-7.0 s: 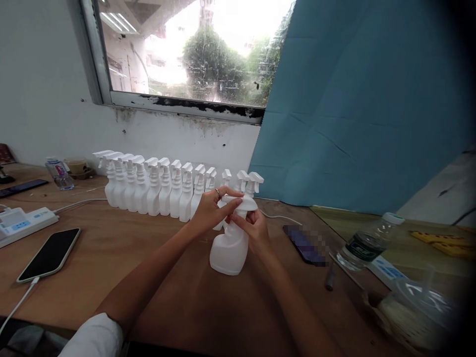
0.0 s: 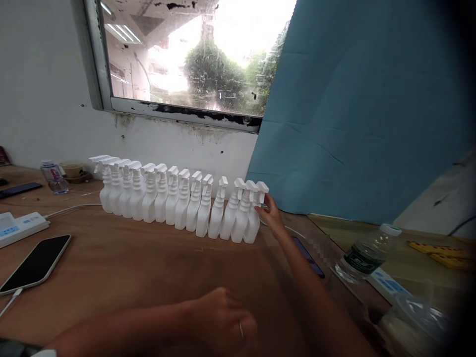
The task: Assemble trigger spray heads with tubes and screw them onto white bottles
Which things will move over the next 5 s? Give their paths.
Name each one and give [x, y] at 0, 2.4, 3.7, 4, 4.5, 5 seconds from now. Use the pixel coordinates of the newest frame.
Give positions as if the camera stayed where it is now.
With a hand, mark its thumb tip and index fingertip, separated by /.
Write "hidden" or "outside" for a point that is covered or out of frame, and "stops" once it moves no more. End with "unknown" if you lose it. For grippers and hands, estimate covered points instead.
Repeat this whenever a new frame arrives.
white plastic bottle: [252, 224] [266, 220] [256, 222] stops
white trigger spray head: [261, 190] [457, 279] [215, 249] [211, 251] [214, 252] [216, 253]
dark-handled screwdriver: hidden [330, 290] hidden [333, 279] [247, 281] [237, 288]
thin translucent dip tube: hidden outside [298, 308] stops
left hand: [253, 343]/[239, 341] [265, 240]/[260, 231] [216, 245]/[218, 244] [216, 243]/[214, 246] [220, 244]/[215, 248] [222, 248]/[216, 249]
right hand: [256, 206]/[262, 194] [455, 295]/[434, 302] [316, 276]/[318, 279] [312, 275]/[314, 268] [238, 276]/[232, 269] [231, 282]/[225, 275]

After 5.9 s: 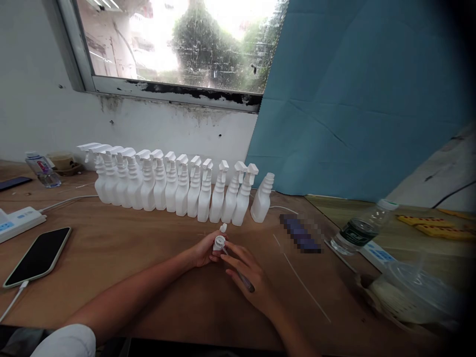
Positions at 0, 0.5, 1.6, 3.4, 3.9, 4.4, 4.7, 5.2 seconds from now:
white plastic bottle: [241, 206] [241, 206] [241, 206] [255, 209] [254, 198] stops
white trigger spray head: [222, 234] [225, 234] [257, 256] stops
white trigger spray head: [252, 172] [252, 172] [251, 171] hidden hidden [428, 243] [261, 248] [196, 219]
dark-handled screwdriver: [242, 277] [262, 261] [256, 182] hidden hidden hidden hidden hidden
thin translucent dip tube: hidden hidden hidden hidden hidden [359, 334] outside [318, 294]
right hand: [232, 270]/[221, 257] [253, 255]/[246, 249] [245, 180]/[249, 178] unknown

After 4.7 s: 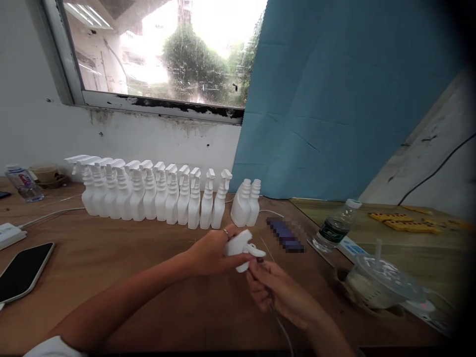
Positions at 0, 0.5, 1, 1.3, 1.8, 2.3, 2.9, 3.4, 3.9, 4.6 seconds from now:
white trigger spray head: [242, 248] [184, 225] [206, 245] [202, 243] [205, 247] [203, 246] [201, 244] [206, 247] [205, 241] [205, 242]
dark-handled screwdriver: hidden hidden hidden [260, 259] [236, 264] [231, 264] [226, 271] [233, 280] [245, 260] [267, 252]
thin translucent dip tube: [283, 327] [283, 281] [283, 262] [287, 269] stops
left hand: [248, 257]/[243, 242] [196, 225]/[193, 228] [210, 236]/[208, 243] [206, 235]/[204, 242] [210, 238]/[206, 243] [208, 237]/[203, 241] [205, 236]/[204, 247] [211, 241]/[209, 245] [210, 244]/[207, 238] [211, 245]/[205, 239]

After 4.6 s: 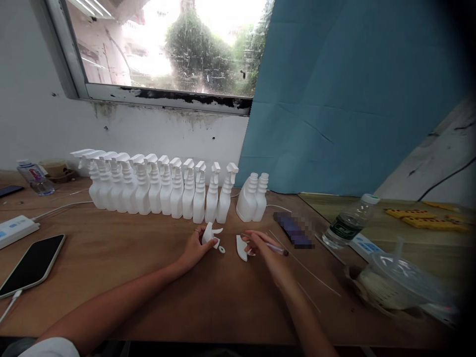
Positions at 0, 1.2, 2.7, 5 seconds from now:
white plastic bottle: [223, 204] [223, 204] [228, 224] [235, 201]
white trigger spray head: [210, 236] [228, 247] [229, 243] [229, 243]
white trigger spray head: [232, 171] [232, 171] [284, 205] [318, 218]
dark-handled screwdriver: [275, 248] [264, 215] hidden [342, 234]
left hand: [217, 239]/[211, 233] [226, 266]/[232, 245] [214, 239]/[212, 222] [236, 216]/[229, 210]
right hand: [251, 234]/[247, 234] [251, 210]/[247, 210] [272, 203]/[271, 204] [312, 221]/[323, 235]

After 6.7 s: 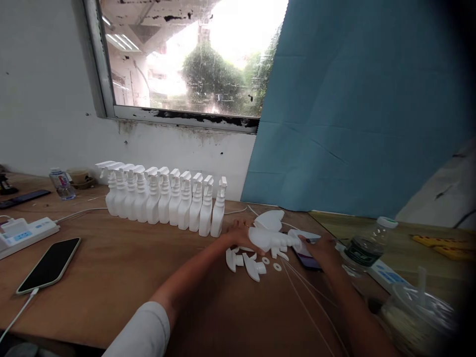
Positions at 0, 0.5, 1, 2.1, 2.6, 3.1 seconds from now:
white plastic bottle: [299, 239] [304, 240] hidden [258, 215] stops
white plastic bottle: [269, 219] [269, 219] [269, 219] [272, 221] [270, 221] [270, 207]
white plastic bottle: [266, 238] [255, 211] [250, 210] [247, 213] stops
left hand: [261, 256]/[254, 225] [256, 227]/[246, 214] [257, 229]/[245, 212] [253, 230]/[241, 210] [251, 249]/[247, 231] [229, 265]/[229, 255]

